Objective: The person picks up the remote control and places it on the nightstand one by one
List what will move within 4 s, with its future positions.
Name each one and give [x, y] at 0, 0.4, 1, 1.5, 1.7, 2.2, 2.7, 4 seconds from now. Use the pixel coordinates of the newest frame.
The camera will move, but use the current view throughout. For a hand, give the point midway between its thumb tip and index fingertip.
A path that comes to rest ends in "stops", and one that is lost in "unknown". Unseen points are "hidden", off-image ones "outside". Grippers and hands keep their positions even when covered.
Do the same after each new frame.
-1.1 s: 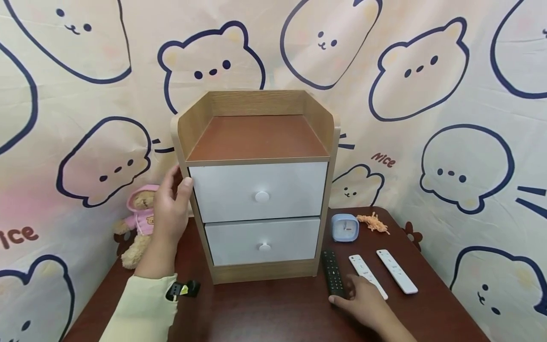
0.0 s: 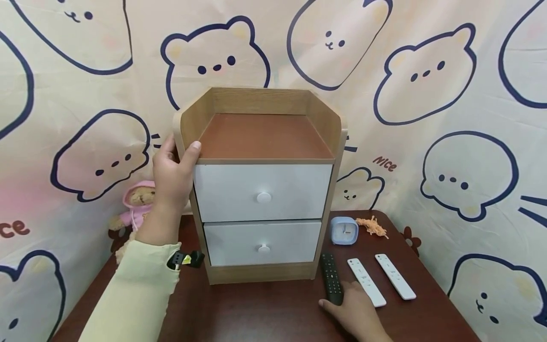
black remote control: [332, 278] [331, 279] [334, 276] [345, 267] [355, 258] [384, 217] [332, 170] [224, 126]
right hand: [324, 294] [328, 294] [334, 292] [347, 281] [358, 273] [386, 238] [336, 193] [228, 142]

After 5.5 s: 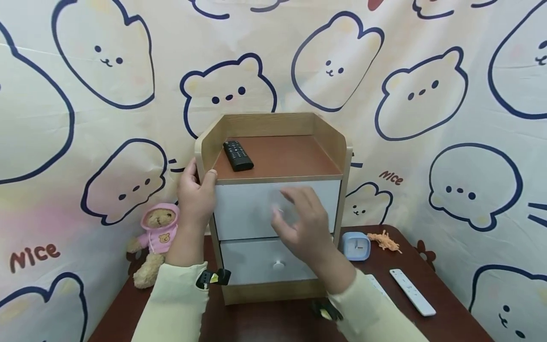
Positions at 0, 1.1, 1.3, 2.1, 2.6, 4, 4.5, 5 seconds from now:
white remote control: [378, 288] [378, 288] [378, 288] [382, 294] [383, 294] [361, 194] [302, 157] [273, 148]
right hand: [272, 199] [387, 297] [386, 301] [384, 314] [384, 312] [367, 216] [308, 171] [276, 158]

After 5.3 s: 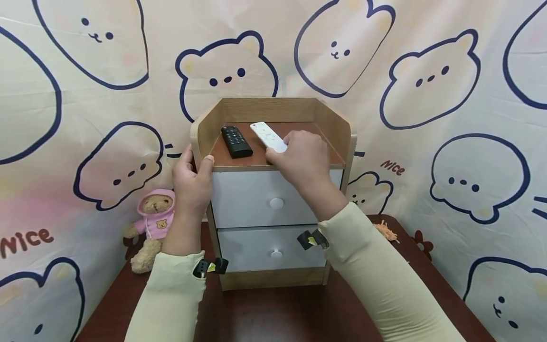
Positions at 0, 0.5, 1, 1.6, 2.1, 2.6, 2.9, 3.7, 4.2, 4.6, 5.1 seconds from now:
white remote control: [410, 277] [410, 277] [410, 277] [410, 277] [410, 277] [410, 277] [410, 277] [412, 282] [413, 281] [409, 265] [415, 204]
right hand: [273, 154] [276, 156] [276, 153] [276, 150] [330, 221] [377, 260] [408, 283] [417, 303] [418, 300] [416, 281] [416, 230]

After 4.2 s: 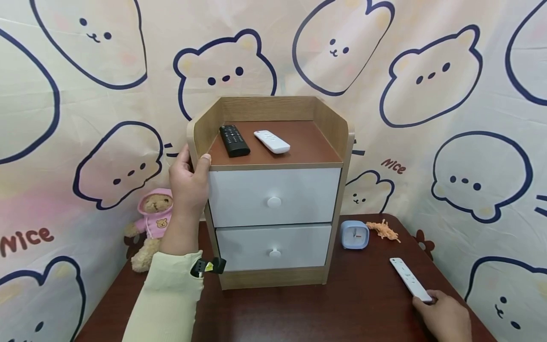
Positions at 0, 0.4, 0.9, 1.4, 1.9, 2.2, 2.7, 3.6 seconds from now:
white remote control: [411, 280] [406, 264] [409, 202] [338, 137] [308, 129] [306, 134] [305, 139] [305, 142]
right hand: [418, 299] [416, 281] [414, 229] [352, 162] [311, 143] [307, 143] [304, 147] [303, 148]

